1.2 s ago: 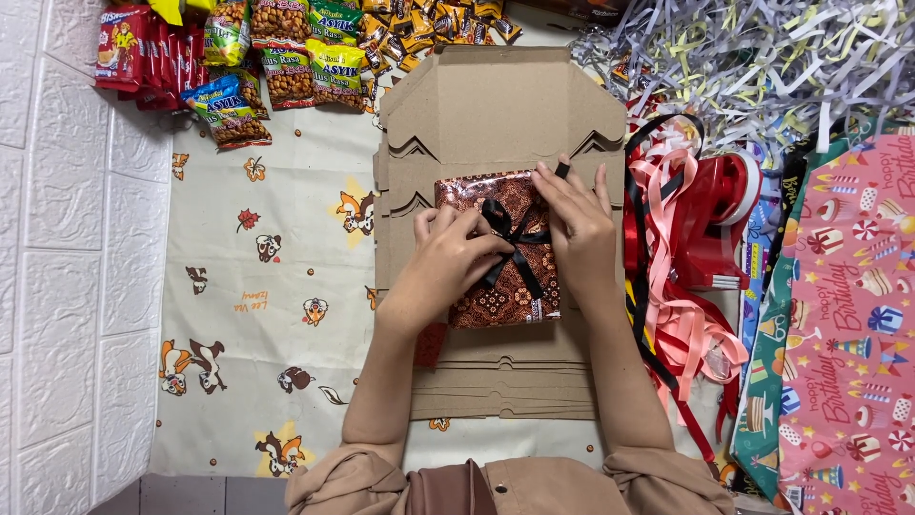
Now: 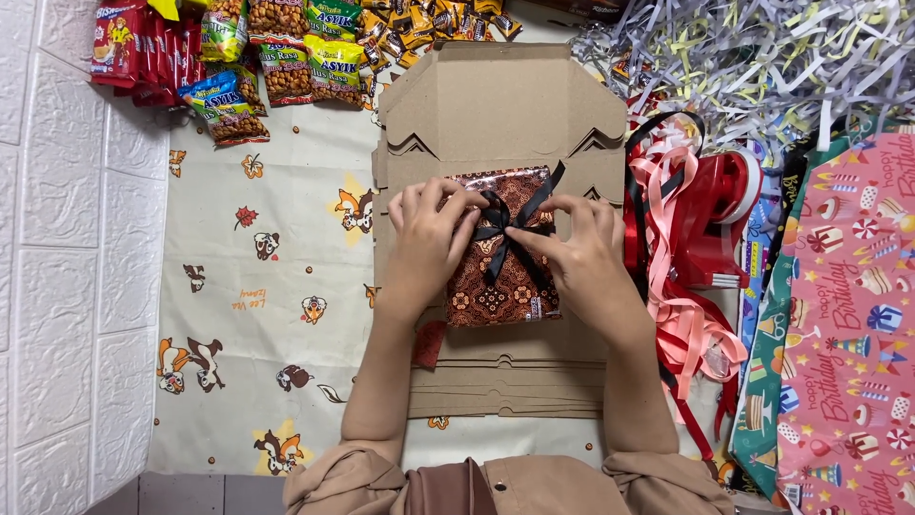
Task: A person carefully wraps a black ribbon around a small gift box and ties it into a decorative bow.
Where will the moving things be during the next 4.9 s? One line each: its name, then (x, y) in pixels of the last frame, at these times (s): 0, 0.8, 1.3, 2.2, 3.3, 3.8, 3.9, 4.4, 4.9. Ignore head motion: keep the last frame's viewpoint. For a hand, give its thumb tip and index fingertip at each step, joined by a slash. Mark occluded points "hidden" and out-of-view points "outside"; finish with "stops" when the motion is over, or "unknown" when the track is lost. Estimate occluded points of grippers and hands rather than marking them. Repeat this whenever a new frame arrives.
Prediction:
patterned gift box with black ribbon bow: (502, 248) (501, 247) (501, 247) (498, 239) (521, 235) (445, 169) (384, 171) (231, 216) (206, 215)
left hand: (479, 214)/(483, 206) (479, 209)/(472, 206) (488, 216)/(474, 172) (465, 319)/(441, 278) (403, 256)/(418, 253) (410, 235)/(395, 205) (412, 238)/(399, 204) (404, 222)/(386, 193) (399, 219)/(384, 189)
right hand: (551, 237)/(512, 233) (544, 236)/(508, 236) (573, 227)/(540, 206) (560, 307)/(561, 271) (567, 300)/(579, 271) (481, 250)/(502, 218) (422, 244)/(441, 212) (249, 257)/(277, 228) (212, 272)/(242, 232)

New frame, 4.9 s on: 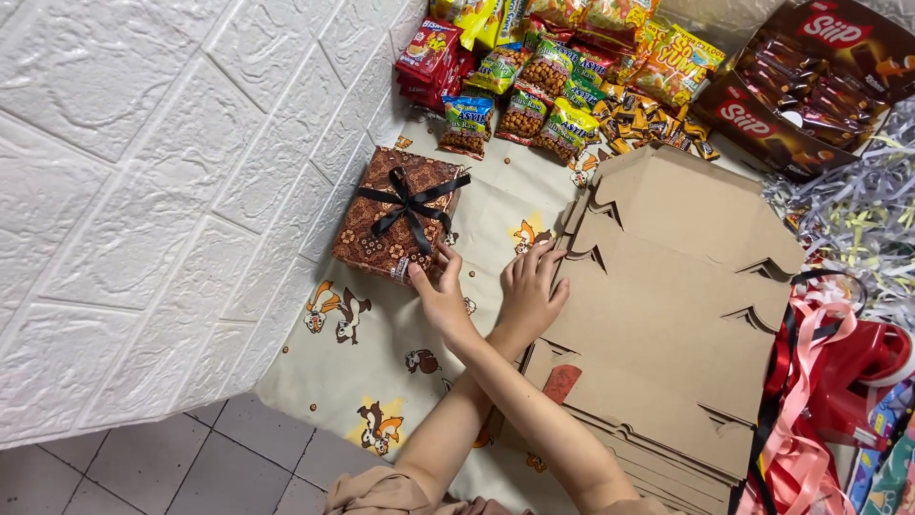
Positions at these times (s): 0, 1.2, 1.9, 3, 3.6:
small red paper scrap: (560, 383) (560, 383) (560, 383) (564, 398) (614, 387)
left hand: (568, 281)/(565, 252) (569, 283)/(568, 258) (576, 288)/(577, 273) stops
right hand: (410, 262)/(435, 240) (647, 313)/(669, 280) (666, 356)/(685, 330) (562, 427)/(574, 380) (628, 407)/(616, 391)

